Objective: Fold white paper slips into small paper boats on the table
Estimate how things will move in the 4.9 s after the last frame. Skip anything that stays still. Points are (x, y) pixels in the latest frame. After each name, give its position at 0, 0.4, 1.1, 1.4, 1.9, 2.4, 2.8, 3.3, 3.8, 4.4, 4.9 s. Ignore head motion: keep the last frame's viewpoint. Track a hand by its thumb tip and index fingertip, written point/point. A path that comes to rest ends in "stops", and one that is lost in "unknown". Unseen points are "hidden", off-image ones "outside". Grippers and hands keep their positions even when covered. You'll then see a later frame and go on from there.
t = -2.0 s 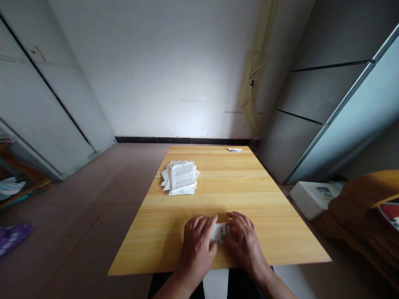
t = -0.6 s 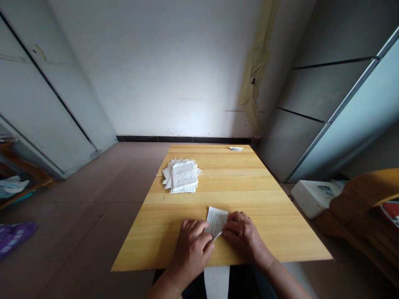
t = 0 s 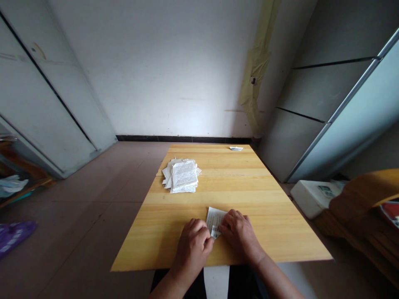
white printed paper slip: (216, 222) (216, 222) (216, 221) (216, 221) (217, 222) (216, 222) (215, 226) (215, 238) (214, 237) (213, 233) (212, 232)
left hand: (207, 235)/(208, 244) (205, 237)/(207, 241) (209, 235)/(215, 236) (208, 236)/(216, 236) (207, 236)/(215, 237) (208, 230)/(210, 236) (206, 235)/(213, 229) (199, 242)/(212, 242) (201, 241)/(209, 246) (202, 242)/(207, 247) (202, 241)/(205, 249)
right hand: (223, 224)/(224, 228) (223, 223)/(224, 227) (225, 224)/(225, 227) (231, 224)/(227, 226) (233, 222)/(220, 215) (226, 239)/(216, 235) (224, 249)/(219, 232) (221, 263)/(214, 253) (219, 255)/(215, 256) (223, 236)/(221, 244) (223, 234)/(220, 240)

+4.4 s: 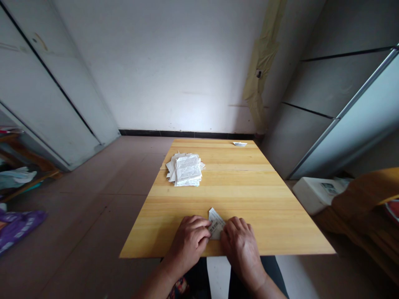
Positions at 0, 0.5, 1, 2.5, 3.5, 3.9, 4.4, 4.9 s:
left hand: (206, 233)/(211, 238) (206, 233)/(209, 240) (204, 236)/(208, 243) (211, 244)/(216, 243) (213, 244)/(219, 242) (213, 244)/(218, 242) (214, 232)/(216, 234) (212, 249)/(213, 237)
right hand: (226, 229)/(225, 236) (226, 227)/(224, 232) (227, 228)/(224, 232) (228, 227)/(228, 232) (222, 243)/(214, 240) (239, 244)/(230, 241) (216, 258)/(208, 240) (226, 239)/(217, 221)

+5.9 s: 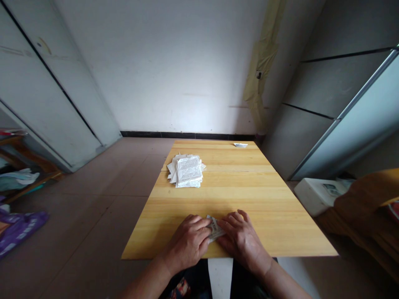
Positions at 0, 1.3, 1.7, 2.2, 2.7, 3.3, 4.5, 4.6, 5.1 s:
left hand: (209, 236)/(215, 236) (210, 238)/(212, 236) (209, 238)/(211, 239) (203, 232)/(211, 236) (201, 232)/(210, 233) (205, 234)/(205, 243) (206, 228)/(211, 231) stops
right hand: (218, 232)/(218, 228) (221, 231)/(218, 230) (224, 224)/(225, 231) (225, 224)/(224, 230) (227, 224)/(226, 228) (228, 219)/(226, 222) (228, 218)/(223, 217) stops

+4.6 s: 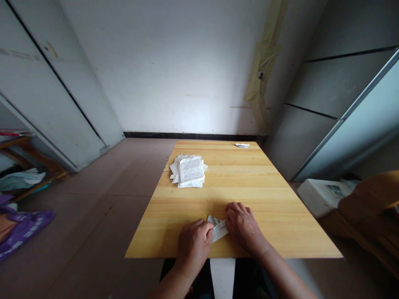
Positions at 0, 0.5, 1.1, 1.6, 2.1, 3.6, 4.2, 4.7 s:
white printed paper slip: (218, 228) (218, 228) (217, 227) (217, 226) (215, 227) (212, 225) (215, 232) (215, 246)
left hand: (208, 228)/(213, 232) (206, 229)/(212, 231) (208, 232)/(218, 227) (209, 231)/(216, 229) (204, 234)/(214, 227) (218, 254)/(223, 240) (209, 259)/(219, 247) (204, 253)/(218, 248)
right hand: (230, 218)/(225, 217) (230, 218)/(226, 217) (231, 217)/(228, 218) (228, 228)/(220, 225) (224, 233)/(217, 230) (217, 235)/(214, 237) (221, 248)/(219, 231) (224, 254)/(221, 257)

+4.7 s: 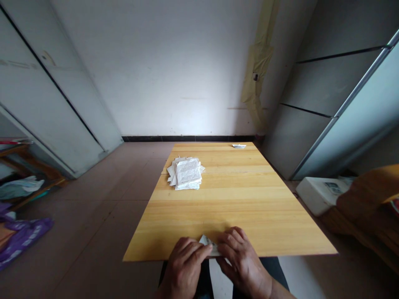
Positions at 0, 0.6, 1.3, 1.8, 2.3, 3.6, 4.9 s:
white printed paper slip: (211, 247) (210, 216) (210, 230) (212, 219) stops
left hand: (201, 254)/(214, 248) (211, 220)/(208, 203) (214, 224)/(219, 212) (204, 234)/(211, 228) (204, 229)/(209, 232) (200, 219)/(199, 228) (199, 221)/(200, 222)
right hand: (220, 254)/(218, 257) (213, 230)/(218, 240) (222, 223)/(215, 224) (219, 221)/(221, 226) (225, 223)/(226, 226) (231, 214)/(230, 221) (230, 216)/(226, 219)

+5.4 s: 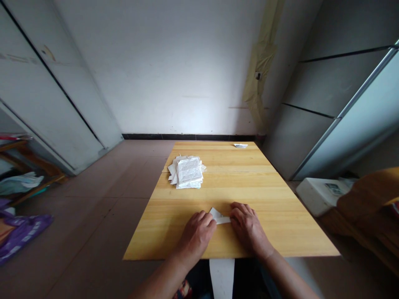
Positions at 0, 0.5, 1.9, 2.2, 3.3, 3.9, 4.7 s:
white printed paper slip: (218, 217) (215, 215) (215, 215) (215, 217) (217, 219) (217, 214) (220, 206)
left hand: (213, 225)/(213, 229) (212, 228)/(213, 231) (220, 240)/(220, 224) (217, 246)/(216, 226) (212, 223)/(213, 227) (209, 221)/(213, 225) (214, 215)/(222, 209)
right hand: (234, 215)/(231, 218) (220, 229)/(211, 224) (230, 229)/(226, 230) (231, 228)/(225, 227) (228, 224)/(221, 219) (225, 218)/(219, 206) (218, 208)/(220, 212)

